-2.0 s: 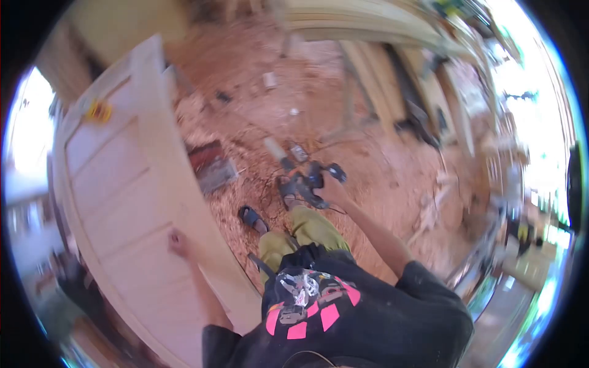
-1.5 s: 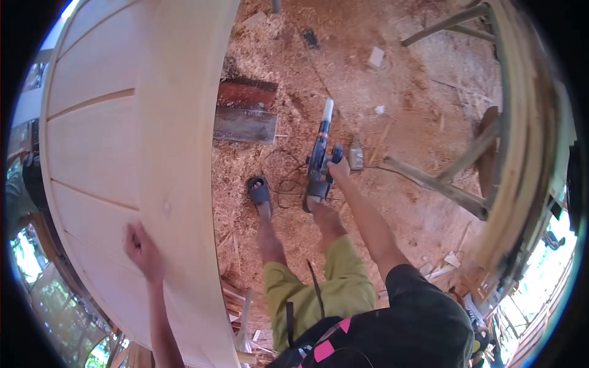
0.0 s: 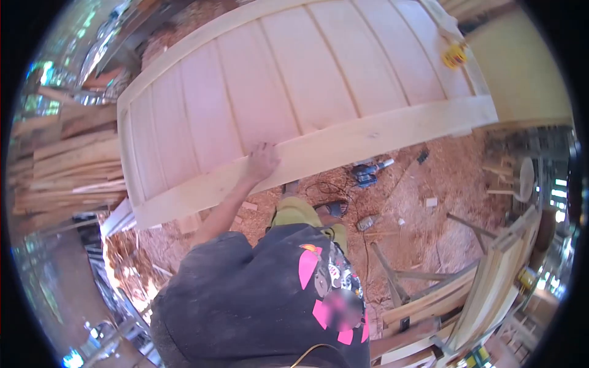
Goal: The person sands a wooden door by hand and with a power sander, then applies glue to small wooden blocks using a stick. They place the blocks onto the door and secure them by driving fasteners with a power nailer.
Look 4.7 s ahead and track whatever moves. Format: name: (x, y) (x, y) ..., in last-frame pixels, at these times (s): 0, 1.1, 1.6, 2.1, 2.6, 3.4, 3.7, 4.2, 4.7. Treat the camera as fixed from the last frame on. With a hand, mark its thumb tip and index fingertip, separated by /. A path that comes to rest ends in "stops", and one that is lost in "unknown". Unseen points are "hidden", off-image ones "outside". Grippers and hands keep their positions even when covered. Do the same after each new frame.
dark folded piece of sandpaper: hidden (271, 149) (276, 151) (237, 165) (214, 175) (147, 204) (151, 201) (157, 196) (196, 185)
left hand: (276, 159)/(272, 144) (194, 209)/(195, 224) (191, 211)/(193, 222) (188, 209)/(189, 222) (160, 224)/(154, 236) (139, 206)/(133, 206) (146, 206)/(140, 206) (138, 208)/(133, 210) (147, 202)/(140, 200)
right hand: (426, 294)/(426, 291) (276, 147)/(269, 143) (286, 149)/(272, 147) (243, 165)/(236, 162) (216, 174)/(210, 172) (153, 201)/(152, 202) (153, 199)/(152, 198) (154, 199)/(154, 198) (203, 192)/(194, 189)

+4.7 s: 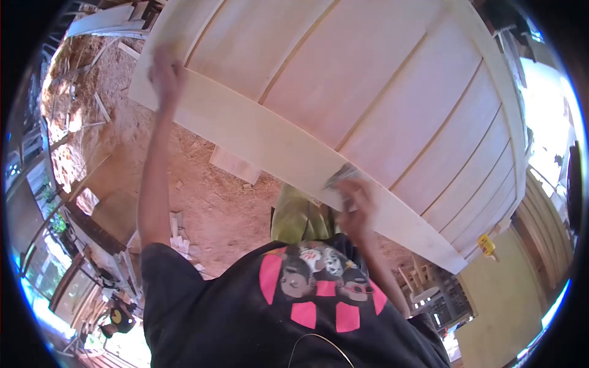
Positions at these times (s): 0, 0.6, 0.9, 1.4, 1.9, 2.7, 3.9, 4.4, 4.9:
dark folded piece of sandpaper: (341, 177) (355, 170) (361, 167) (352, 147) (375, 148) outside outside outside (446, 91)
left hand: (180, 59)/(169, 45) (241, 115)/(232, 88) (349, 173)/(357, 170) (348, 178)/(342, 147) (365, 161)/(362, 151) outside outside outside (301, 20)/outside
right hand: (344, 201)/(338, 185) (346, 162)/(344, 151) (373, 177)/(371, 162) (337, 154)/(333, 140) (367, 148)/(367, 138) outside outside outside (447, 98)/(444, 90)

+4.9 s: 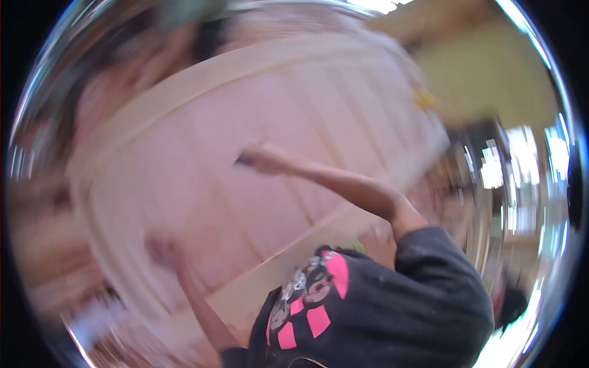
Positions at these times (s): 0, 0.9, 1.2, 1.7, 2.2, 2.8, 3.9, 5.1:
dark folded piece of sandpaper: (242, 160) (328, 226) (317, 226) (315, 206) (241, 102) hidden hidden (281, 61)
left hand: (169, 233)/(150, 231) (280, 253)/(277, 243) (252, 261)/(252, 257) (173, 234)/(165, 227) (147, 203)/(130, 195) stops
right hand: (247, 162)/(241, 160) (328, 233)/(328, 228) (319, 230)/(319, 225) (312, 205)/(314, 203) (239, 102)/(241, 97) (189, 100)/(183, 96) (128, 137)/(127, 134) (277, 66)/(272, 61)

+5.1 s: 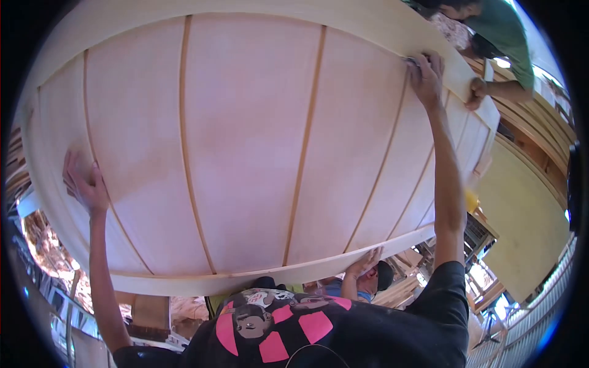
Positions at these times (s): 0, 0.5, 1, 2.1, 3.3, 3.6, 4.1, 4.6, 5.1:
dark folded piece of sandpaper: (412, 63) (351, 31) (430, 113) hidden (306, 282) (363, 267) (452, 187) (439, 81) (435, 77)
left hand: (93, 162)/(75, 151) (95, 161)/(77, 149) (175, 81)/(160, 60) (261, 56)/(259, 31) (212, 282)/(209, 271) (245, 256)/(243, 248) (372, 137)/(374, 120) (381, 143)/(386, 125) (381, 141)/(386, 123)
right hand: (400, 61)/(402, 51) (369, 36)/(359, 21) (435, 109)/(438, 109) (414, 64)/(416, 64) (313, 281)/(308, 270) (367, 266)/(367, 257) (451, 185)/(451, 181) (441, 88)/(440, 81) (439, 83)/(436, 73)

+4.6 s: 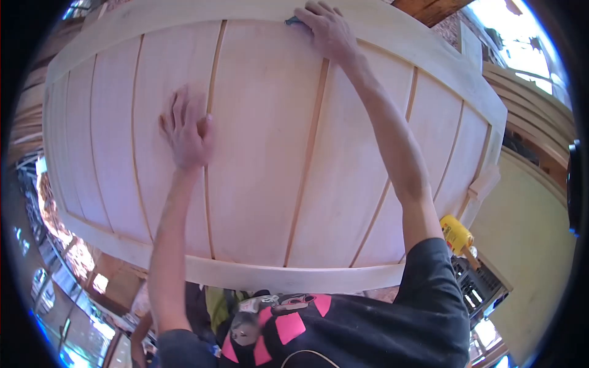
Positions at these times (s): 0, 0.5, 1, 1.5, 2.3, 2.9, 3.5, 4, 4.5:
dark folded piece of sandpaper: (296, 21) (283, 17) (334, 30) (464, 119) (369, 268) stops
left hand: (205, 119)/(198, 96) (208, 117)/(202, 93) (207, 118)/(204, 93) (207, 117)/(203, 92) (272, 253)/(272, 232) (300, 274)/(299, 251) (287, 279)/(297, 264) (277, 279)/(279, 272) (282, 275)/(280, 270)
right hand: (305, 29)/(305, 23) (293, 23)/(290, 15) (349, 40)/(346, 31) (458, 124)/(456, 119) (369, 269)/(374, 269) stops

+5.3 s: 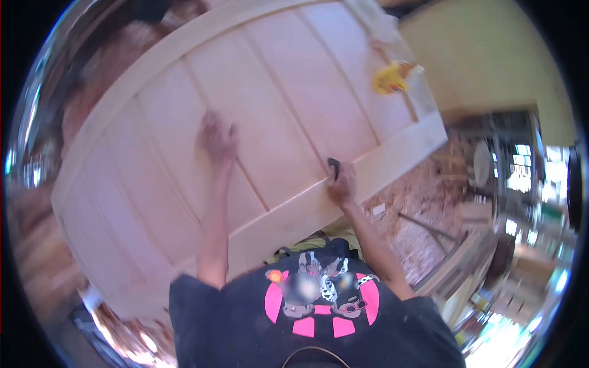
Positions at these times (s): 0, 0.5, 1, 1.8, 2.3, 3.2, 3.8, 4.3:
dark folded piece of sandpaper: (333, 167) (303, 114) (314, 36) (311, 103) (310, 102) (308, 103) (308, 104) (292, 117)
left hand: (234, 131)/(223, 116) (208, 133)/(191, 123) (215, 161)/(195, 153) (250, 226)/(230, 225) (276, 252)/(250, 262) (281, 247)/(252, 259) (283, 247)/(258, 252) (285, 249)/(276, 246)
right hand: (334, 167)/(338, 166) (301, 112)/(301, 110) (314, 40)/(320, 37) (311, 109)/(313, 101) (314, 108)/(314, 99) (312, 108)/(312, 99) (312, 108)/(312, 100) (290, 128)/(290, 119)

